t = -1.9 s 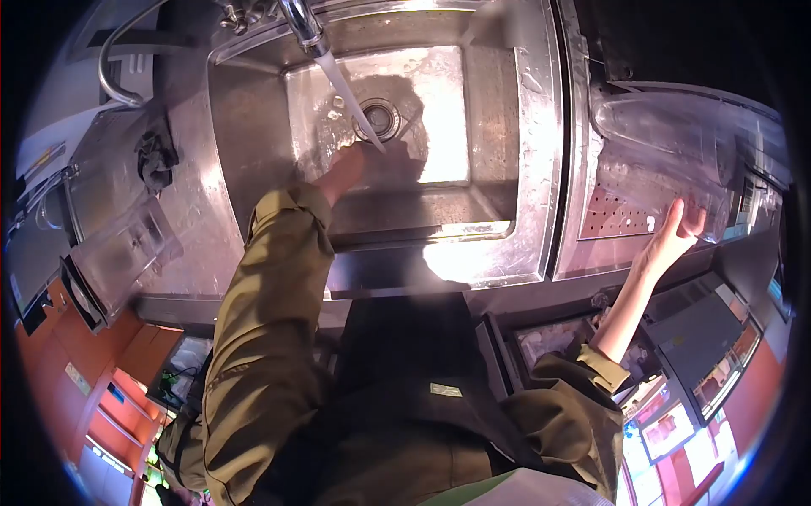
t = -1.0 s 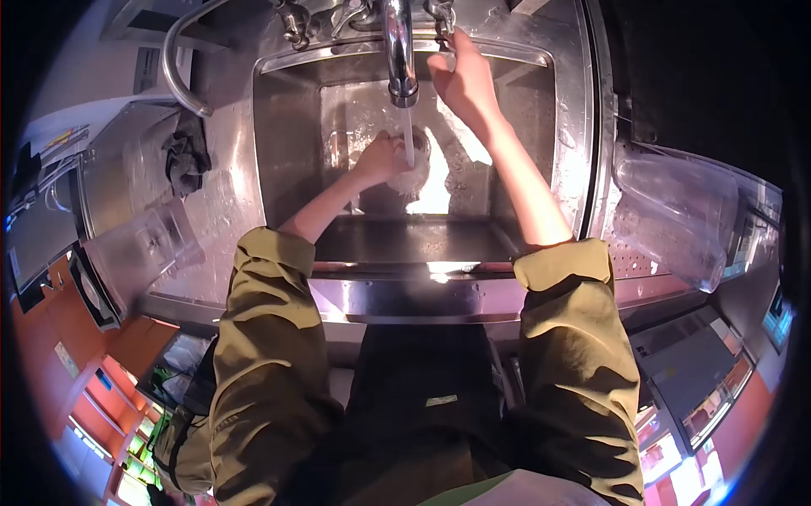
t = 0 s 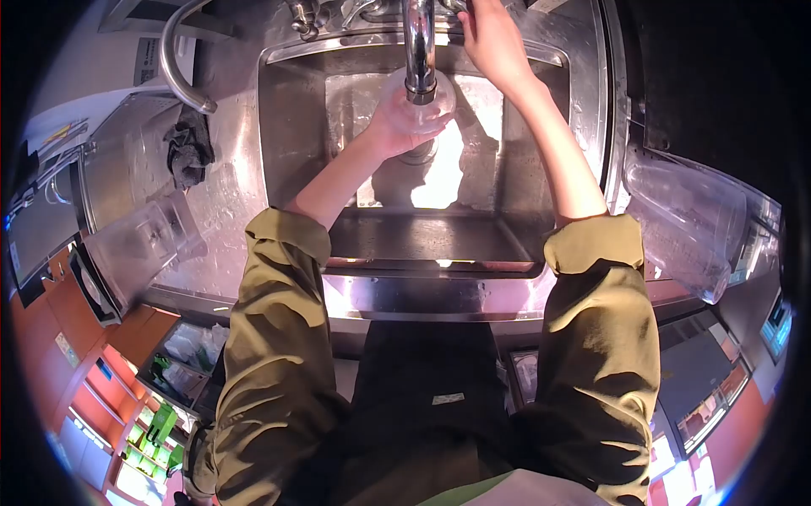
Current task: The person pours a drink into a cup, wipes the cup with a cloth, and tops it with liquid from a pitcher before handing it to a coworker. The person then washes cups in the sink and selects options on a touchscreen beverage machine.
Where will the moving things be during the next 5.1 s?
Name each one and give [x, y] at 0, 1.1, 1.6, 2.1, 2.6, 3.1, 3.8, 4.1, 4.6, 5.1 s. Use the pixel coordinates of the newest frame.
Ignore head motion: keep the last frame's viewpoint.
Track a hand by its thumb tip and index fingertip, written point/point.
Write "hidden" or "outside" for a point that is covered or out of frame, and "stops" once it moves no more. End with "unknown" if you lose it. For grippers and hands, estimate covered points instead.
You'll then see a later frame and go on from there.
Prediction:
clear domed shaker lid: [419, 104] [439, 130] [411, 139] [451, 180] [466, 174] [448, 145] [442, 153] [440, 157] [435, 164] [502, 242]
small clear shaker cap: hidden hidden hidden hidden [417, 133] [395, 142] [404, 171] [335, 236] outside outside
left hand: [410, 80]/[436, 87] [429, 108]/[432, 110] [385, 113]/[384, 108] [422, 142]/[420, 140] [420, 147]/[419, 140] [399, 149]/[399, 132] [419, 113]/[426, 132] [378, 163]/[353, 143] [386, 199]/[364, 167] [531, 255]/[523, 212]
right hand: [471, 14]/outside [473, 106]/[456, 114] [431, 119]/[424, 122] [467, 200]/[463, 193] [472, 191]/[476, 184] [472, 132]/[467, 136] [480, 59]/[490, 49] [465, 45]/[475, 27] [463, 143]/[456, 146] [533, 235]/[507, 217]

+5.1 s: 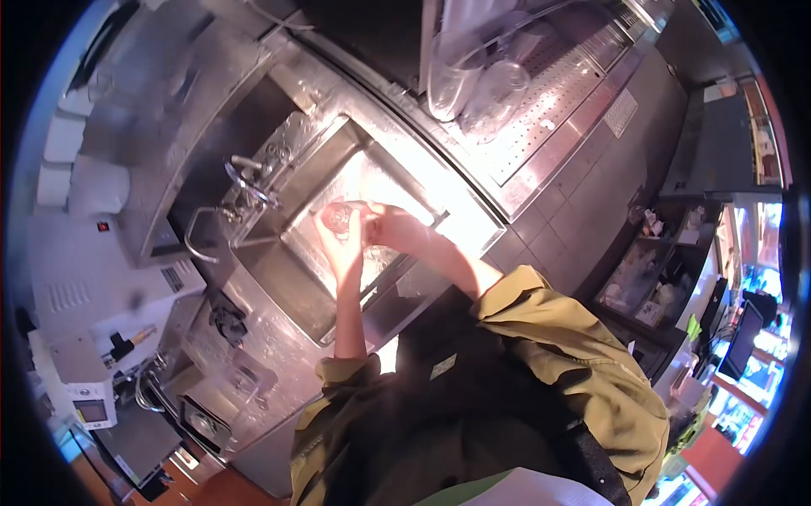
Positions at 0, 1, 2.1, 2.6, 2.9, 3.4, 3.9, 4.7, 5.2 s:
tall clear shaker cup: [494, 99] [520, 141] [669, 106] [682, 47] [676, 14] [678, 13] [678, 31] [684, 36] [685, 36]
clear domed shaker lid: [365, 224] [553, 58] hidden hidden hidden hidden hidden hidden hidden
small clear shaker cap: [336, 218] [551, 48] hidden hidden hidden hidden hidden hidden hidden
left hand: [355, 214]/[333, 205] [495, 160]/[473, 138] [683, 70]/[669, 81] [693, 40]/[679, 28] [694, 22]/[682, 0] [693, 17]/outside [674, 16]/[674, 21] unknown
right hand: [372, 206]/[365, 213] [548, 158]/[587, 90] [702, 140]/[712, 136] [709, 75]/[710, 62] [694, 86]/[691, 81] [688, 31]/[685, 27] [697, 41]/[692, 23] stops

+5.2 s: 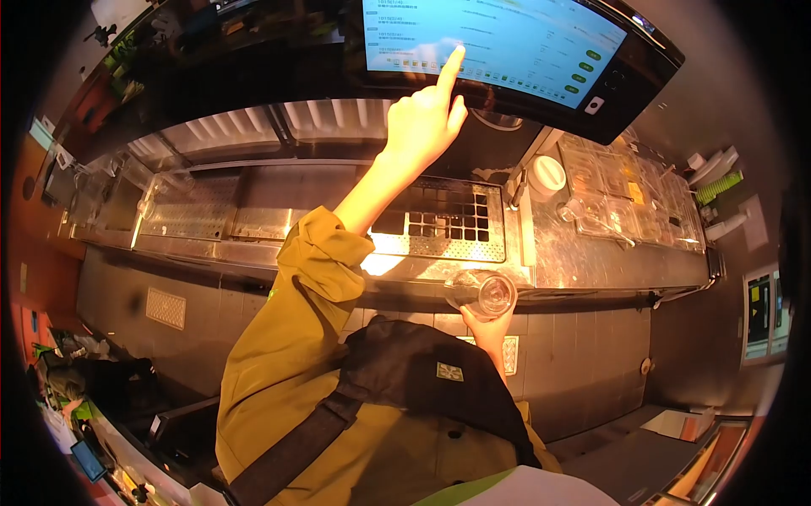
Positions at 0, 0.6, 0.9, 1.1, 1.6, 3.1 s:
tall clear shaker cup: [482, 293] [520, 313] [519, 315] [512, 314] [517, 316] [179, 180]
left hand: [458, 103]/[459, 53] [422, 278]/[418, 256] [413, 272]/[404, 254] [414, 273]/[408, 252] [419, 257]/[418, 234] [116, 297]/[117, 297]
right hand: [463, 309]/[501, 278] [508, 317]/[544, 306] [507, 318]/[545, 308] [500, 318]/[537, 307] [505, 317]/[542, 308] [173, 180]/[182, 160]

